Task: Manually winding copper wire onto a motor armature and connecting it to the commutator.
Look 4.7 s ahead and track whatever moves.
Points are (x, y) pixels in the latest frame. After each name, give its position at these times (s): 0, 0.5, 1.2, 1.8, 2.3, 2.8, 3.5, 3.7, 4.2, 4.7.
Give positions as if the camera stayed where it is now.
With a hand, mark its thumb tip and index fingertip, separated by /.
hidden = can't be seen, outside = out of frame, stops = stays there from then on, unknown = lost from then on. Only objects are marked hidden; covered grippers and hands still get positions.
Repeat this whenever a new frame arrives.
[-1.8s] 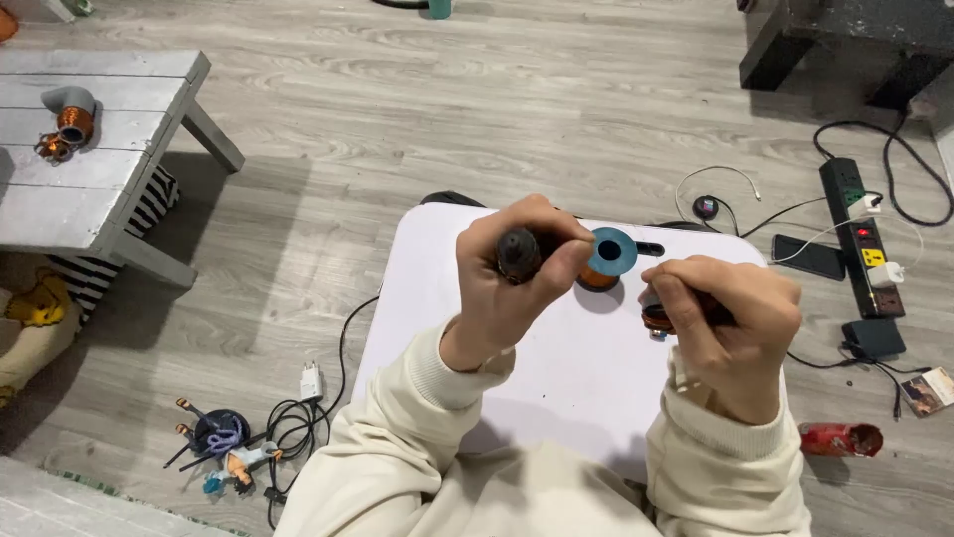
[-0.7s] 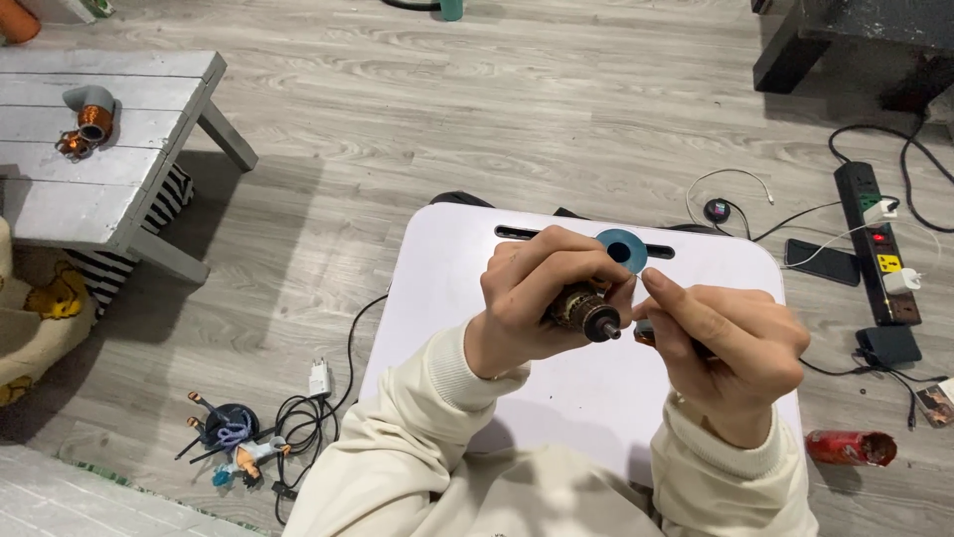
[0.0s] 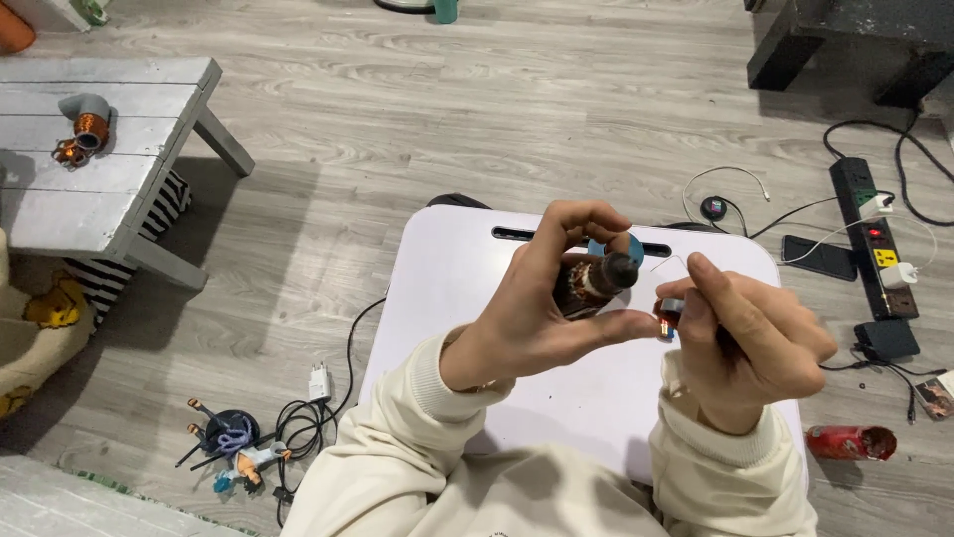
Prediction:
motor armature with copper windings: (592, 280) (627, 275) (570, 289) (572, 283) (549, 269) (509, 269) (555, 294) (561, 299) (567, 320) (559, 289)
small black and orange hand tool: (680, 313) (682, 311) (664, 321) (649, 337) (635, 341) (658, 334) (669, 342) (665, 348) (639, 353) (647, 343)
thin copper wire strand: (666, 261) (674, 282) (652, 280) hidden hidden hidden hidden hidden hidden (638, 283)
left hand: (653, 334)/(619, 219) (630, 290)/(674, 239) (642, 300)/(630, 273) (645, 305)/(639, 285) (614, 272)/(617, 274) (587, 274)/(580, 224) (612, 283)/(608, 261) (616, 285)/(608, 264) (621, 282)/(613, 272) (637, 305)/(629, 271)
right hand: (688, 283)/(704, 271) (680, 293)/(688, 295) (659, 305)/(678, 289) (644, 308)/(644, 300) (625, 299)/(605, 303) (637, 302)/(636, 287) (622, 327)/(641, 270) (634, 327)/(638, 275) (638, 317)/(639, 281) (643, 312)/(650, 284)

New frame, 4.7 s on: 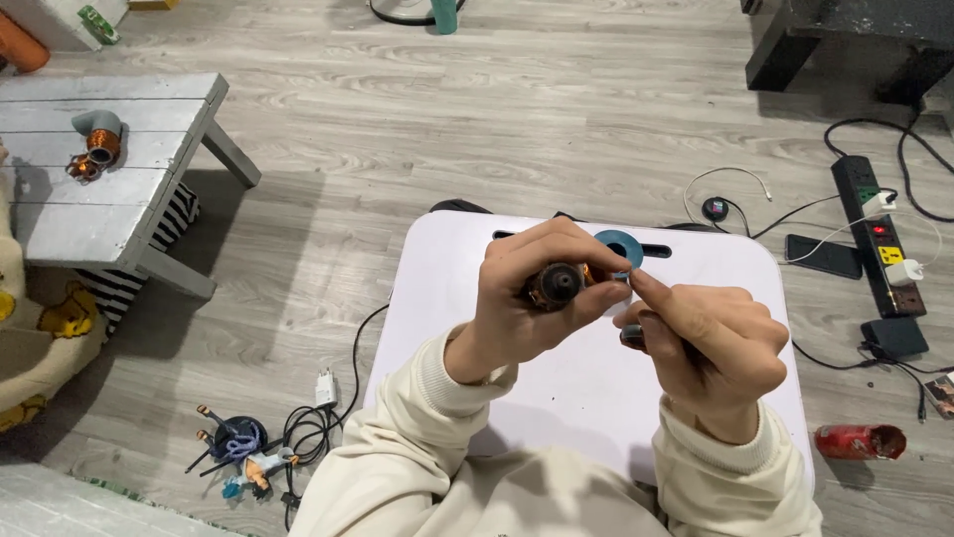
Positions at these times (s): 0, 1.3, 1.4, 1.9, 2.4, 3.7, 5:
motor armature with copper windings: (553, 286) (544, 297) (548, 310) (544, 322) (545, 313) (607, 277) (607, 273)
small black and orange hand tool: (641, 337) (662, 341) (662, 341) (639, 332) (642, 331) hidden hidden
thin copper wire strand: (629, 279) (628, 288) (628, 286) (623, 285) (626, 282) (654, 283) (652, 284)
left hand: (628, 300)/(619, 267) (624, 306)/(606, 280) (628, 299)/(607, 281) (618, 289)/(603, 282) (614, 288)/(599, 277) (594, 269)/(649, 236) (606, 286)/(644, 234)
right hand: (637, 308)/(641, 280) (634, 312)/(641, 295) (637, 305)/(642, 292) (635, 300)/(639, 286) (637, 296)/(644, 280) (670, 285)/(668, 284) (681, 278)/(664, 284)

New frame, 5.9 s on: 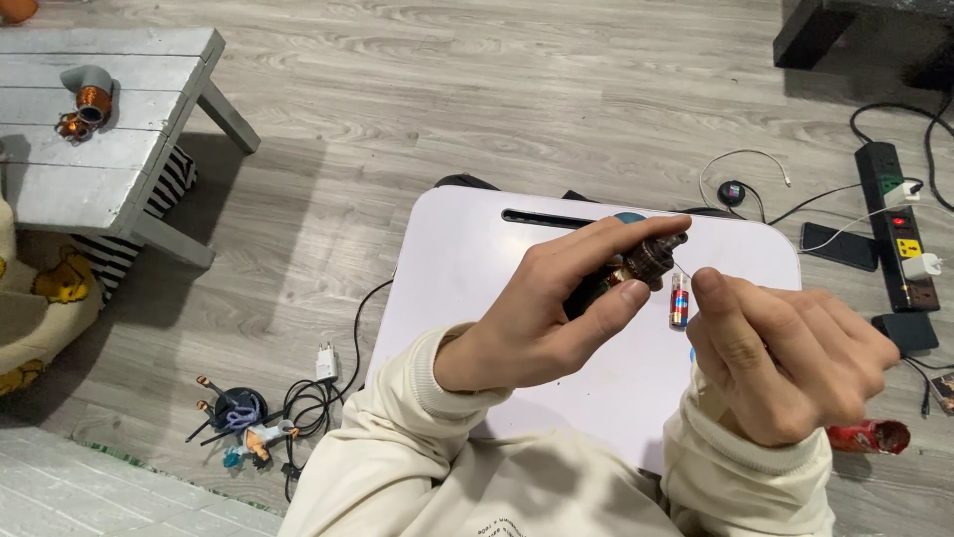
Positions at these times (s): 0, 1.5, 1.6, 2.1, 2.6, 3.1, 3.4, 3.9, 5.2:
motor armature with copper windings: (632, 268) (620, 276) (621, 277) (641, 287) (643, 288) (642, 287) (646, 286) (637, 287) hidden
thin copper wire strand: (683, 270) (658, 294) (660, 297) (668, 308) (668, 310) (665, 309) (666, 307) (665, 310) hidden
left hand: (643, 294)/(681, 223) (631, 294)/(661, 254) (634, 296)/(663, 256) (645, 305)/(681, 256) (649, 316)/(686, 253) (649, 308)/(685, 256) (652, 309)/(689, 253) (645, 307)/(672, 265) unknown
right hand: (714, 263)/(693, 269) (677, 297)/(674, 302) (687, 296)/(678, 306) (675, 305)/(680, 317) (672, 307)/(681, 316) (666, 314)/(679, 318) (668, 314)/(683, 315) (673, 322)/(690, 320) unknown

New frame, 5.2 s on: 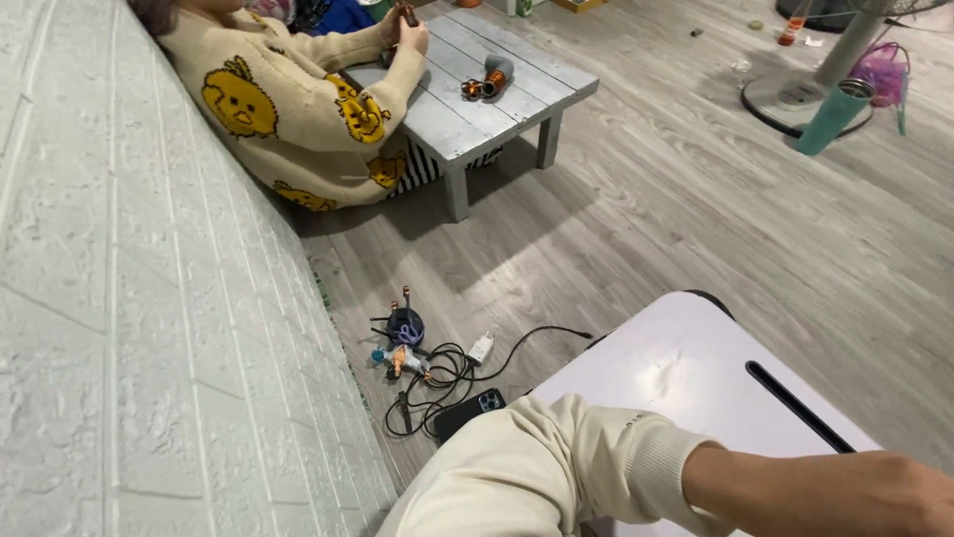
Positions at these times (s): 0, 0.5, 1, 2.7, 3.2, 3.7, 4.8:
motor armature with copper windings: hidden hidden outside outside (918, 422) (857, 339) (910, 433)
small black and orange hand tool: hidden hidden outside hidden hidden (929, 532) hidden

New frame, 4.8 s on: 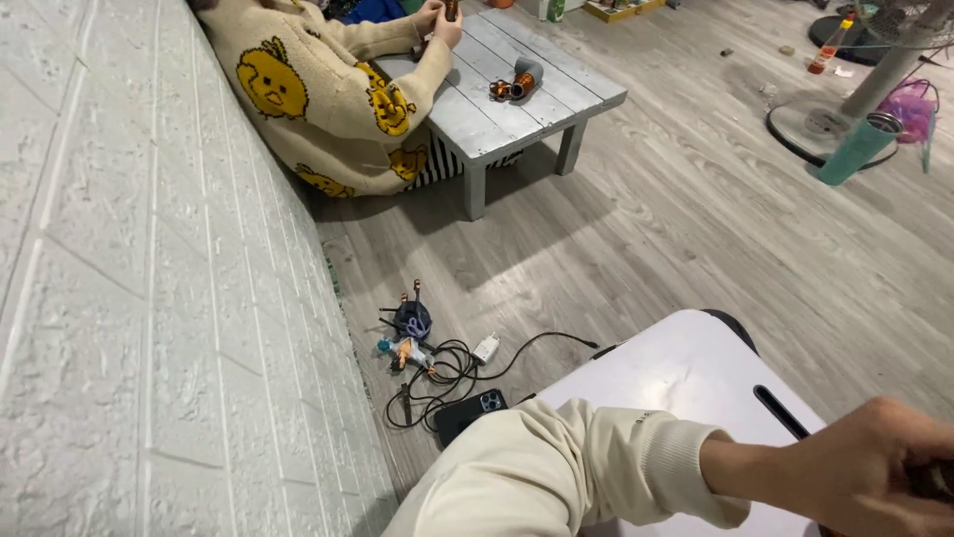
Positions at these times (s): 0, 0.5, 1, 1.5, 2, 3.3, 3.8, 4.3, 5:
motor armature with copper windings: (933, 479) outside outside outside (939, 471) (940, 514) (952, 533) outside outside

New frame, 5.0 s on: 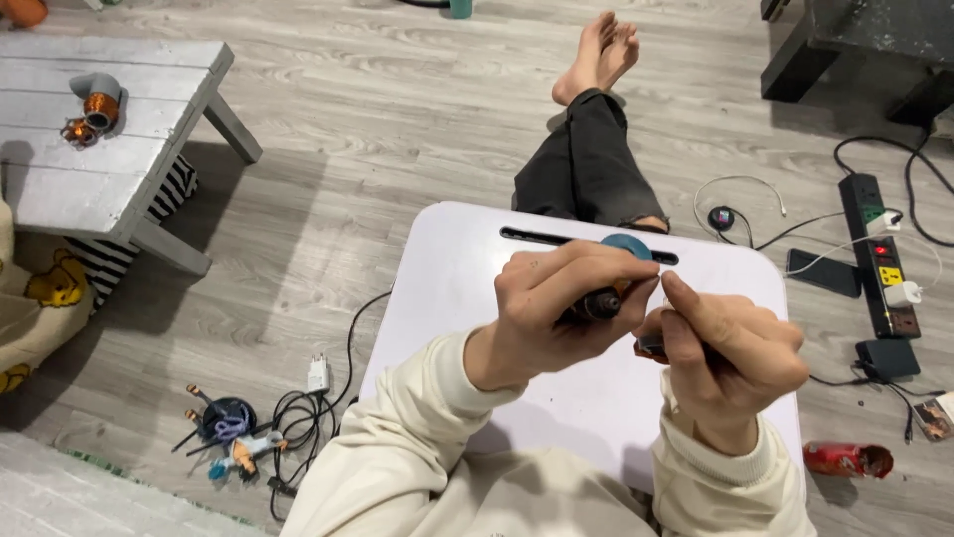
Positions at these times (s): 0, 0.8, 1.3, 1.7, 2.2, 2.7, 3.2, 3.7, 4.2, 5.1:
motor armature with copper windings: (592, 306) (581, 300) (567, 289) (585, 300) (589, 306) (592, 315) (595, 321) (591, 318) (585, 335) (588, 318)
small black and orange hand tool: (660, 348) (674, 350) (685, 343) (689, 342) (696, 344) (694, 348) (690, 346) (682, 337) stops
thin copper wire strand: (662, 273) (656, 293) (661, 283) (666, 300) (663, 290) (665, 288) (656, 280) (664, 290) hidden hidden
left hand: (652, 284)/(645, 271) (645, 304)/(640, 286) (644, 320)/(633, 253) (657, 314)/(647, 298) (649, 306)/(650, 283) (649, 300)/(652, 285) (650, 293)/(647, 278) (654, 298)/(645, 286) (648, 286)/(647, 289) (654, 302)/(659, 278)
right hand: (668, 314)/(675, 284) (675, 306)/(669, 291) (690, 298)/(688, 281) (654, 317)/(674, 280) (673, 307)/(683, 294) (669, 312)/(681, 292) (650, 308)/(666, 296) (665, 304)/(683, 296) stops

